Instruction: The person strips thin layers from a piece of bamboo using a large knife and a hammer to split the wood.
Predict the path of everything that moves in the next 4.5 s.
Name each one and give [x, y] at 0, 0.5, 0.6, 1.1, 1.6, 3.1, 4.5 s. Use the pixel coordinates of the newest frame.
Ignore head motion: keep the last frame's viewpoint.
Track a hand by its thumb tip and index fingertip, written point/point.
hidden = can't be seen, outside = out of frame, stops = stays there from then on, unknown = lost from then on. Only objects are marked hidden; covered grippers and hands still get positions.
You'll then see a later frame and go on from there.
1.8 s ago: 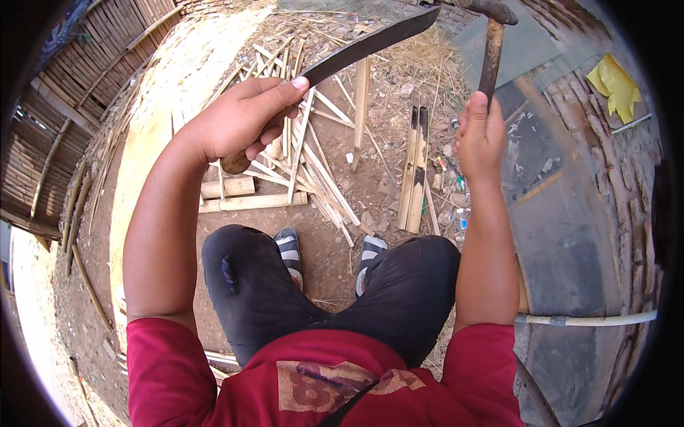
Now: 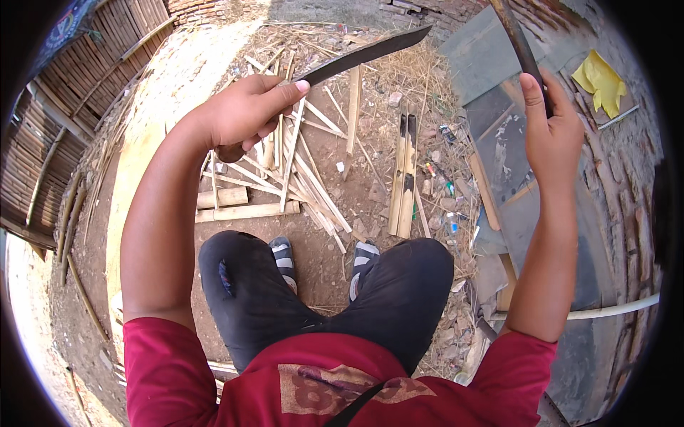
large machete knife: [331, 67] [339, 79] [339, 75] [333, 72] [327, 85] [339, 125] [332, 121]
hammer with dark wooden handle: [519, 45] [456, 63] [491, 42] [466, 55] [474, 56] [416, 120] [447, 92]
left hand: [309, 85]/[283, 116] [319, 92]/[284, 120] [316, 91]/[281, 121] [308, 91]/[276, 119] [304, 104]/[278, 128] [312, 140]/[285, 155] [312, 140]/[288, 158]
right hand: [510, 82]/[521, 77] [482, 90]/[496, 83] [502, 81]/[514, 77] [485, 91]/[502, 80] [483, 94]/[495, 90] [425, 150]/[434, 143] [443, 121]/[444, 117]

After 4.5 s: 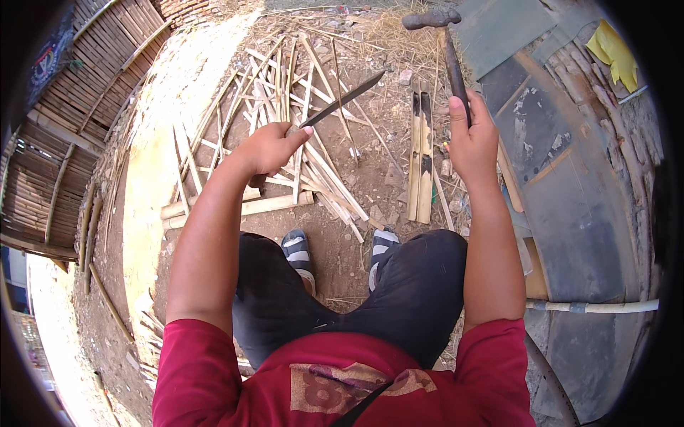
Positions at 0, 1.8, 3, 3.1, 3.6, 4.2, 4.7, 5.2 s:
large machete knife: [329, 109] [370, 134] [333, 113] [331, 108] [333, 123] [322, 118] [332, 116] [306, 131]
long flat bamboo slat: [344, 115] [373, 68] [331, 131] [329, 123] [334, 118] [320, 128] [338, 149] [325, 157]
left hand: [310, 132]/[287, 153] [374, 167]/[371, 160] [292, 199]/[309, 197] [294, 197]/[308, 196] [293, 189]/[304, 209] [297, 191]/[301, 209] [295, 221]/[287, 237] [275, 232]/[269, 249]
right hand: [452, 99]/[453, 94] [365, 144]/[360, 153] [362, 160]/[391, 108] [369, 147]/[397, 109] [388, 154]/[400, 143] [372, 161]/[379, 147] [384, 153]/[392, 140] [368, 162]/[375, 146]

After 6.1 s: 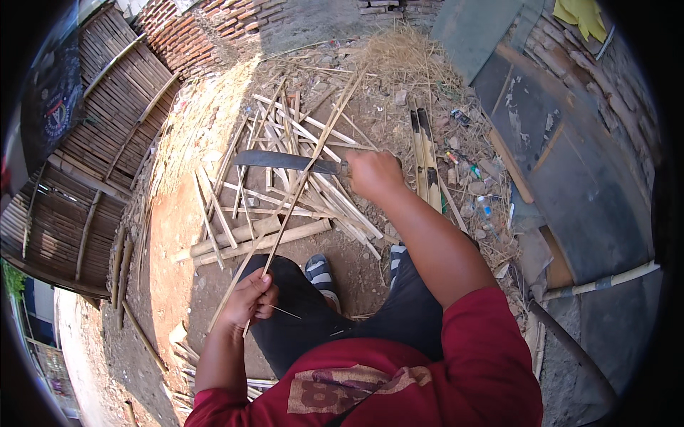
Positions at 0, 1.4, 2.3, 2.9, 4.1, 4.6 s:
large machete knife: [301, 163] [352, 192] [348, 183] [348, 184] [355, 170] [360, 177]
long flat bamboo slat: [301, 184] [304, 150] [306, 146] [298, 147] [322, 154] [322, 152]
left hand: [267, 276]/[266, 289] [276, 118]/[280, 116] [283, 110]/[277, 128] [238, 84]/[264, 84] [288, 63]/[308, 85] [277, 60]/[297, 81]
right hand: [360, 173]/[356, 167] [371, 206]/[375, 199] [372, 203]/[372, 196] [372, 205]/[371, 199] [359, 190]/[377, 181] [368, 202]/[384, 185]

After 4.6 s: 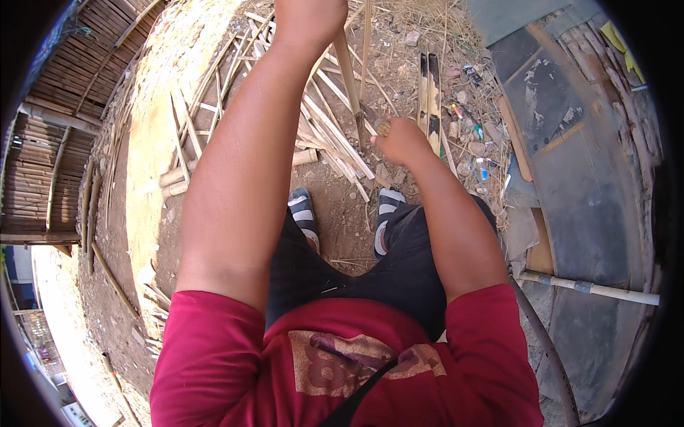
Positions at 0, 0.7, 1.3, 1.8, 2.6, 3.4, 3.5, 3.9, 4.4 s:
large machete knife: [368, 111] [368, 90] [371, 108] [370, 128] [354, 75] [289, 71] [280, 66] [271, 92] [289, 92]
long flat bamboo slat: [347, 73] [348, 78] [351, 77] [351, 75] [275, 73] [285, 79] [282, 77] [276, 91] [287, 111]
left hand: outside outside outside outside [120, 83]/[139, 67] [228, 240]/[222, 235] [224, 240]/[221, 239] [224, 251]/[226, 257] [218, 261]/[226, 279]
right hand: [373, 141]/[393, 126] [369, 130]/[389, 124] [370, 138]/[381, 142] [375, 148]/[388, 142] [379, 122]/[391, 113] [357, 107]/[358, 103] [354, 112]/[357, 106] [344, 130]/[348, 117] [355, 118]/[349, 108]

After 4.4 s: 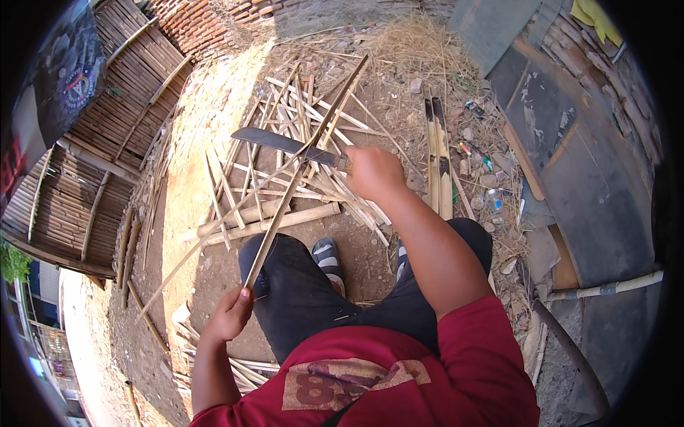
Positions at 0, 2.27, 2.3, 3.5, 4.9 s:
large machete knife: [301, 149] [274, 207] [276, 208] [312, 163] [268, 210]
long flat bamboo slat: [301, 165] [290, 188] [289, 190] [297, 198] [286, 198]
left hand: [247, 288]/[254, 305] [232, 307]/[240, 324] [230, 308]/[238, 325] [228, 316]/[234, 332] [224, 321]/[232, 339]
right hand: [357, 167]/[352, 159] [335, 200]/[328, 196] [342, 190]/[335, 185] [359, 188]/[354, 181] [327, 223]/[320, 215]

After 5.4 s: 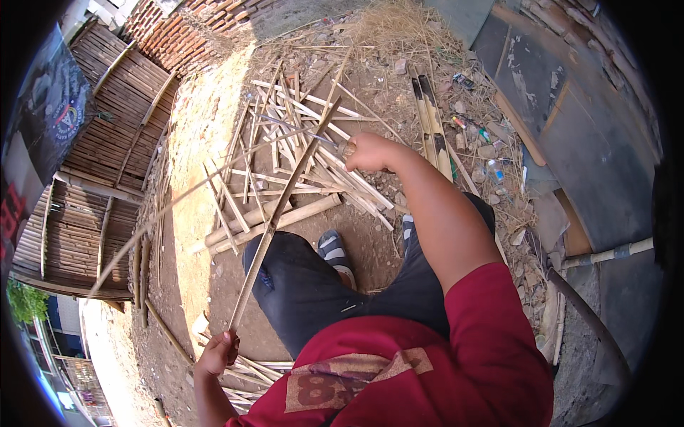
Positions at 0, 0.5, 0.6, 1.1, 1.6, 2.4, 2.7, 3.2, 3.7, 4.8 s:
large machete knife: [323, 140] [295, 157] [322, 132] [275, 189] [366, 98] [264, 128] [275, 168] [271, 181] [281, 146] [278, 167]
long flat bamboo slat: [281, 205] [270, 206] [277, 208] [267, 203] [216, 201] [287, 147] [296, 146] [291, 149] [290, 149] [301, 145]
left hand: [226, 330]/[235, 347] [220, 334]/[231, 353] [218, 337]/[229, 355] [218, 327]/[229, 345] [200, 345]/[213, 362] [250, 297]/[257, 315] [252, 291]/[258, 307] [253, 284]/[255, 299] [246, 294]/[245, 306] [246, 300]/[247, 314]
right hand: [355, 163]/[354, 153] [352, 165]/[344, 159] [371, 145]/[365, 138] [337, 189]/[329, 182] [386, 135]/[387, 134] [332, 151]/[329, 132] [342, 166]/[337, 148] [340, 174]/[334, 159] [349, 158]/[342, 140] [349, 157]/[346, 142]

